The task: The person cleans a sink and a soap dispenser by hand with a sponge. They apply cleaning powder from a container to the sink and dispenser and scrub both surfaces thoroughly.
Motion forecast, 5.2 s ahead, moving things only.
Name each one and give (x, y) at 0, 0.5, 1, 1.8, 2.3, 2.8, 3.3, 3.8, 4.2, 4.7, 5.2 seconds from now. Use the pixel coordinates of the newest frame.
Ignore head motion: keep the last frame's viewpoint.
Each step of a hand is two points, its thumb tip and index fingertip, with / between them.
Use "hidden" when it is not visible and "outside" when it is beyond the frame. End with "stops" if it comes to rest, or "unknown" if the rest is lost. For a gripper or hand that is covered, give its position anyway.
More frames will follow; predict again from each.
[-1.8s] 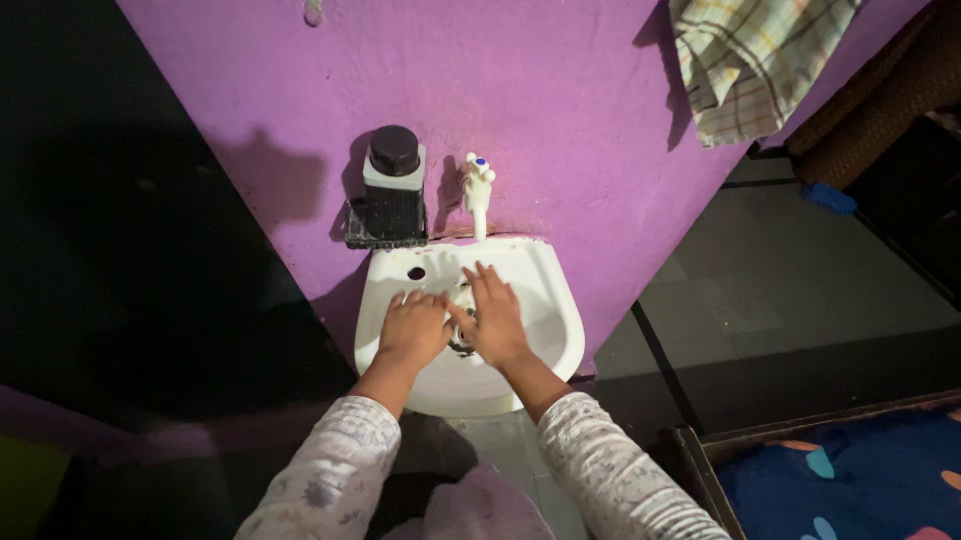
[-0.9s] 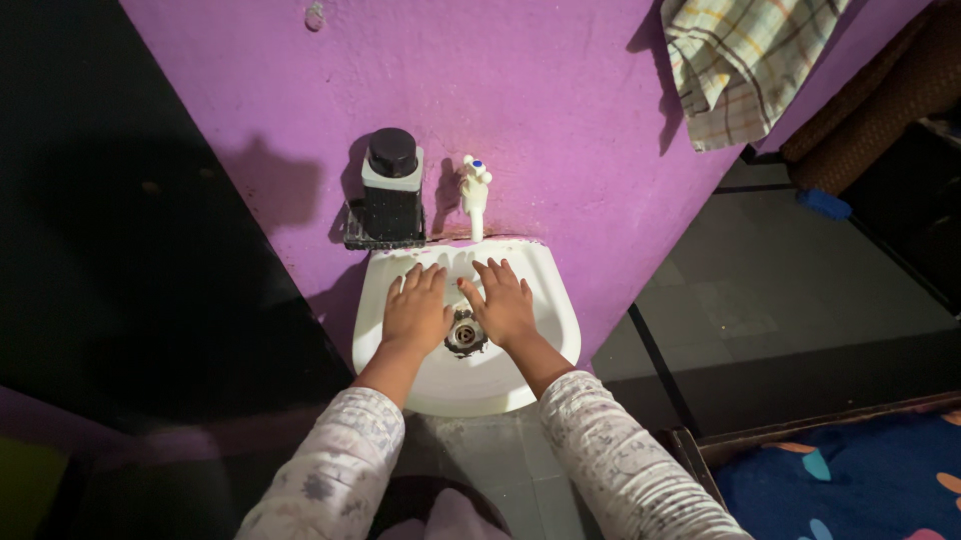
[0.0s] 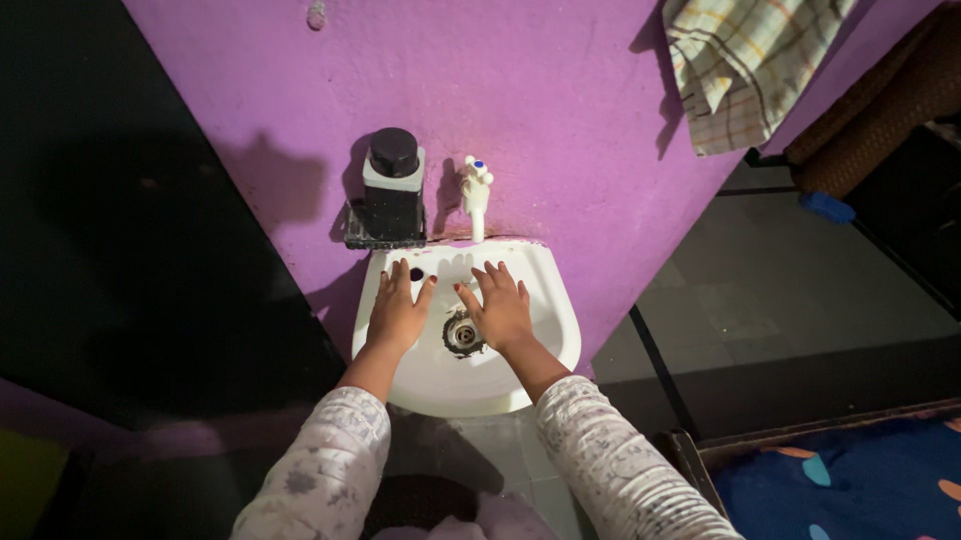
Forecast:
white plastic powder jar: hidden hidden hidden outside outside outside outside outside outside outside (378, 355)
round black jar lid: hidden hidden hidden outside outside outside outside outside outside outside (372, 315)
left hand: (434, 281)/(400, 258) (379, 308)/(354, 275) (259, 356)/(223, 331) outside outside outside outside outside outside (96, 461)/(45, 375) (420, 345)/(368, 246)
right hand: (458, 291)/(476, 269) (389, 306)/(396, 284) (275, 332)/(282, 311) outside outside outside outside outside outside (95, 509)/(106, 378) (367, 383)/(414, 291)

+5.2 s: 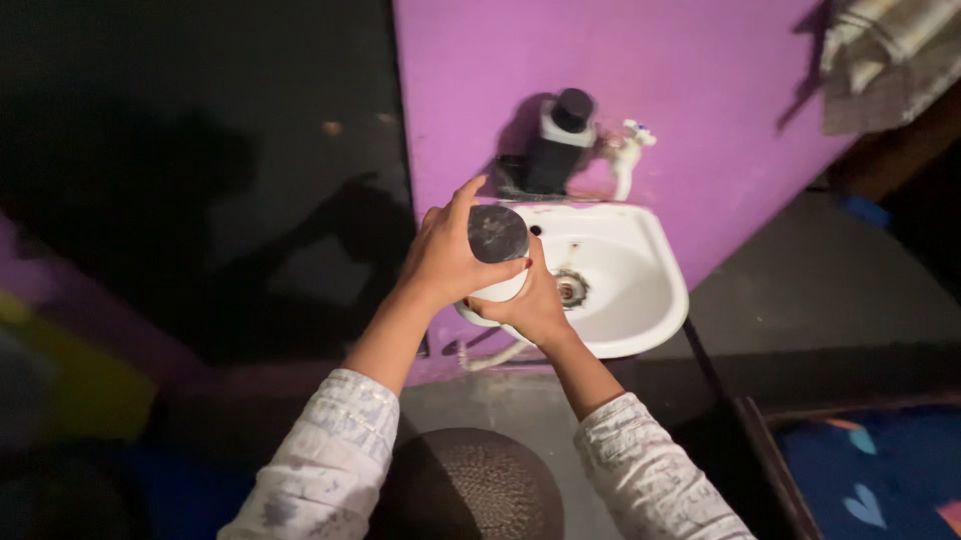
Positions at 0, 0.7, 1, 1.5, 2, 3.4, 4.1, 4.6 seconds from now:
white plastic powder jar: (497, 270) (661, 288) (651, 268) (617, 238) (599, 233) (584, 257) stops
round black jar lid: (495, 234) (678, 248) (666, 230) (628, 206) (615, 215) (638, 221) (618, 244) (626, 240)
left hand: (519, 270)/(478, 179) (673, 292)/(665, 212) (666, 269)/(643, 205) (586, 197)/(586, 199) (543, 225)/(587, 236) (539, 243)/(563, 256) (538, 247)/(571, 257) (543, 249)/(571, 267)
right hand: (466, 301)/(508, 226) (625, 311)/(658, 246) (611, 284)/(649, 238) (595, 255)/(628, 218) (603, 256)/(625, 211) (605, 275)/(595, 213) (612, 243)/(585, 254) (570, 286)/(562, 279)

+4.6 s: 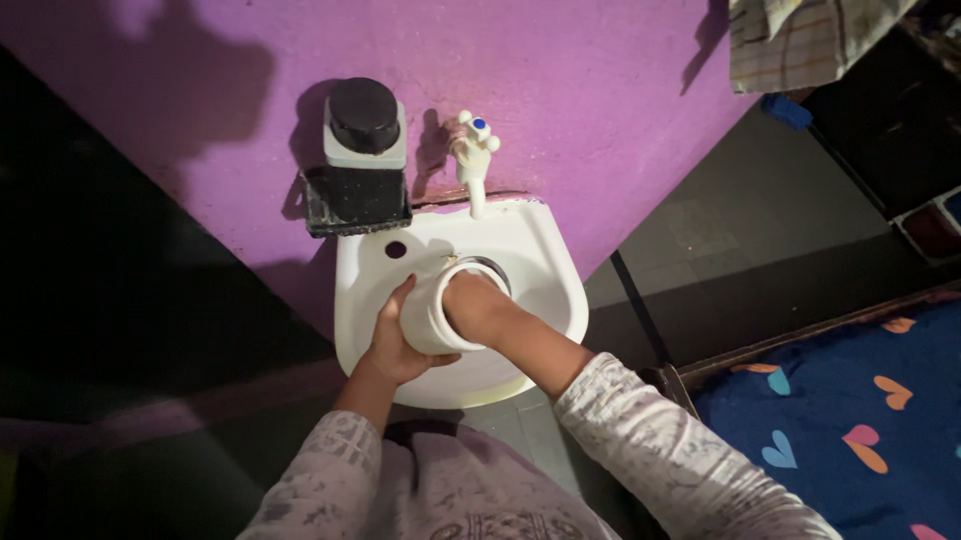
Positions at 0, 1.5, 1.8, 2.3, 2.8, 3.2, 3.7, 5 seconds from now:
white plastic powder jar: (441, 309) (314, 331) (312, 329) (304, 325) (391, 316) (429, 326) (346, 326) (407, 327)
round black jar lid: (488, 268) (355, 287) (351, 280) (387, 278) (423, 276) (453, 275) (381, 274) (435, 276)
left hand: (404, 280)/(449, 289) (253, 331)/(308, 310) (246, 332)/(302, 308) (238, 333)/(291, 307) (338, 297)/(388, 292) (385, 293)/(434, 301) (286, 312)/(341, 304) (367, 296)/(417, 302)
right hand: (445, 319)/(436, 310) (460, 262)/(453, 252) (442, 223)/(437, 212) (451, 321)/(434, 318) (425, 305)/(410, 294) (427, 339)/(415, 319) (450, 235)/(440, 226) (435, 344)/(424, 336)

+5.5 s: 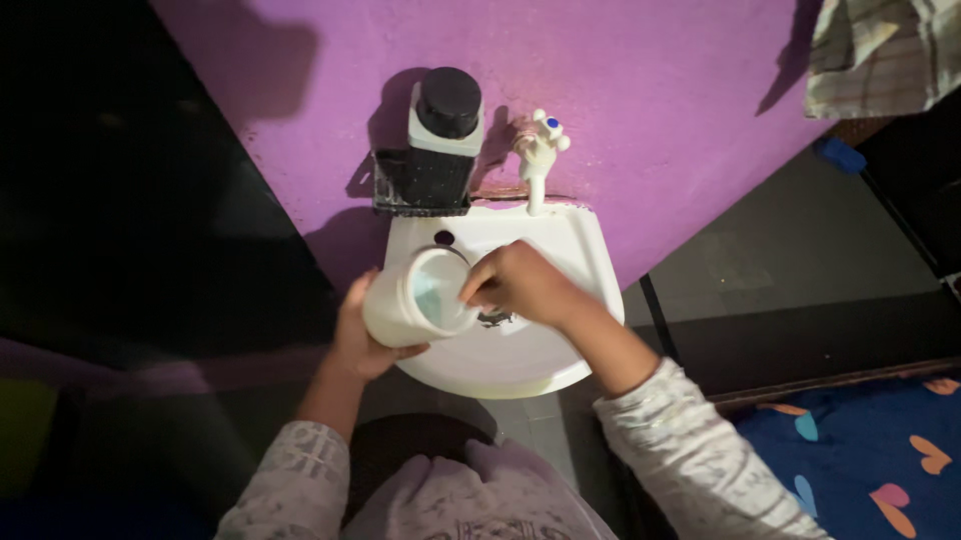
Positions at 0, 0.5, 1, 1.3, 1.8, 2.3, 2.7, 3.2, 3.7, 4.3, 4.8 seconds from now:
white plastic powder jar: (416, 299) (370, 292) (403, 287) (406, 286) (415, 285) (416, 288) (445, 289) (440, 286) (417, 279) (452, 278) (449, 288)
round black jar lid: hidden hidden hidden hidden hidden hidden hidden hidden hidden (514, 250) (489, 272)
left hand: (369, 273)/(414, 277) (311, 275)/(365, 268) (348, 264)/(394, 264) (353, 262)/(401, 264) (361, 264)/(408, 262) (365, 267)/(409, 265) (396, 262)/(438, 268) (393, 256)/(438, 264) (364, 258)/(409, 258) (403, 249)/(453, 255) (417, 252)/(456, 267)
right hand: (478, 305)/(466, 299) (536, 192)/(523, 177) (588, 112)/(579, 97) (599, 181)/(594, 168) (540, 282)/(541, 281) (590, 234)/(593, 224) (507, 277)/(501, 266) (502, 293)/(493, 289) (529, 260)/(519, 252) (506, 303)/(495, 211) (480, 334)/(470, 231)

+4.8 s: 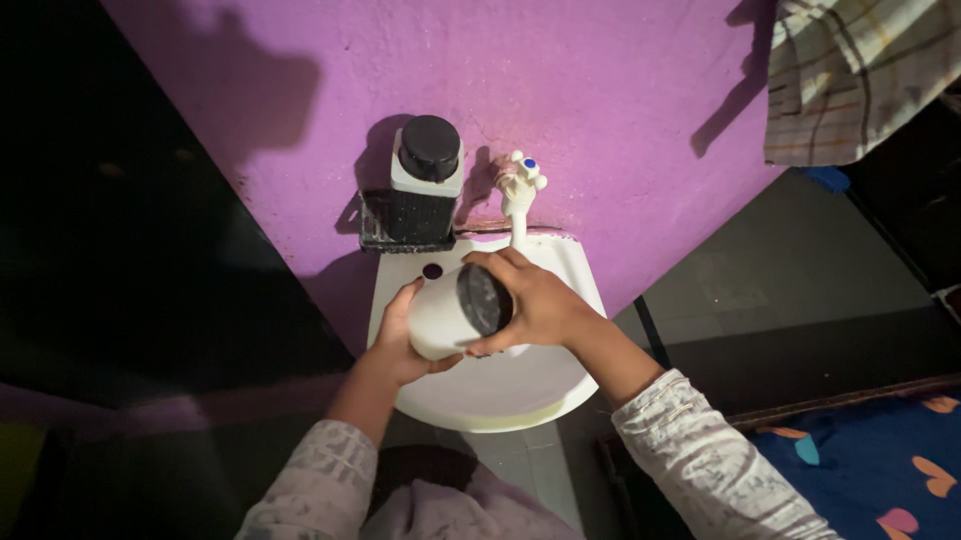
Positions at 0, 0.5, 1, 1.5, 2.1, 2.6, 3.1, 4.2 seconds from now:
white plastic powder jar: (446, 315) (444, 312) (435, 308) (417, 332) outside outside outside outside
round black jar lid: (485, 299) (484, 292) (461, 276) (407, 296) outside outside outside hidden
left hand: (415, 280)/(452, 295) (409, 280)/(451, 293) (391, 289)/(441, 285) (431, 370)/(380, 290) (43, 523)/outside outside outside outside
right hand: (478, 358)/(467, 259) (468, 330)/(464, 252) (447, 325)/(460, 232) (414, 362)/(390, 265) outside outside outside outside

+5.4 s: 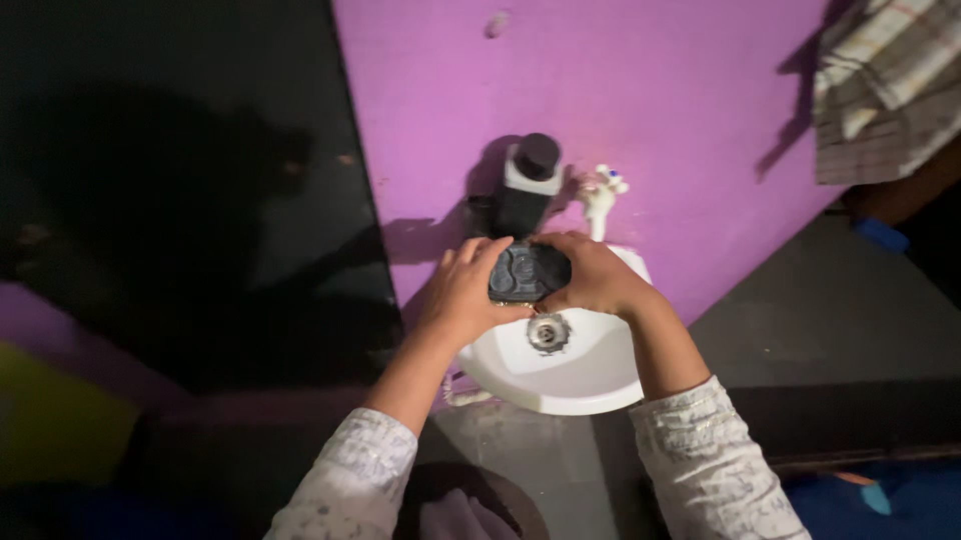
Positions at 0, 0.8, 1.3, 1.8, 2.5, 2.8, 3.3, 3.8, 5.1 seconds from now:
black scrub brush with yellow bristles: (527, 273) (542, 287) (523, 295) (517, 297) (474, 276) (489, 272) (547, 298) (545, 298) (598, 276)
white tap handle with blue cap: (611, 179) (604, 171) (599, 178) (597, 179) (597, 179) (597, 179) (590, 184) (586, 187) (585, 205)
left hand: (525, 315)/(508, 236) (536, 333)/(507, 283) (515, 339)/(498, 279) (507, 342)/(489, 284) (452, 331)/(427, 279) (466, 323)/(443, 271) (527, 334)/(514, 276) (528, 339)/(511, 284) (493, 304)/(497, 279)
right hand: (545, 317)/(534, 241) (598, 153)/(597, 178) (642, 167)/(613, 169) (599, 247)/(579, 242) (556, 270)/(543, 263) (550, 290)/(547, 299) (587, 202)/(582, 176) (576, 181)/(576, 182) (572, 301)/(597, 262)

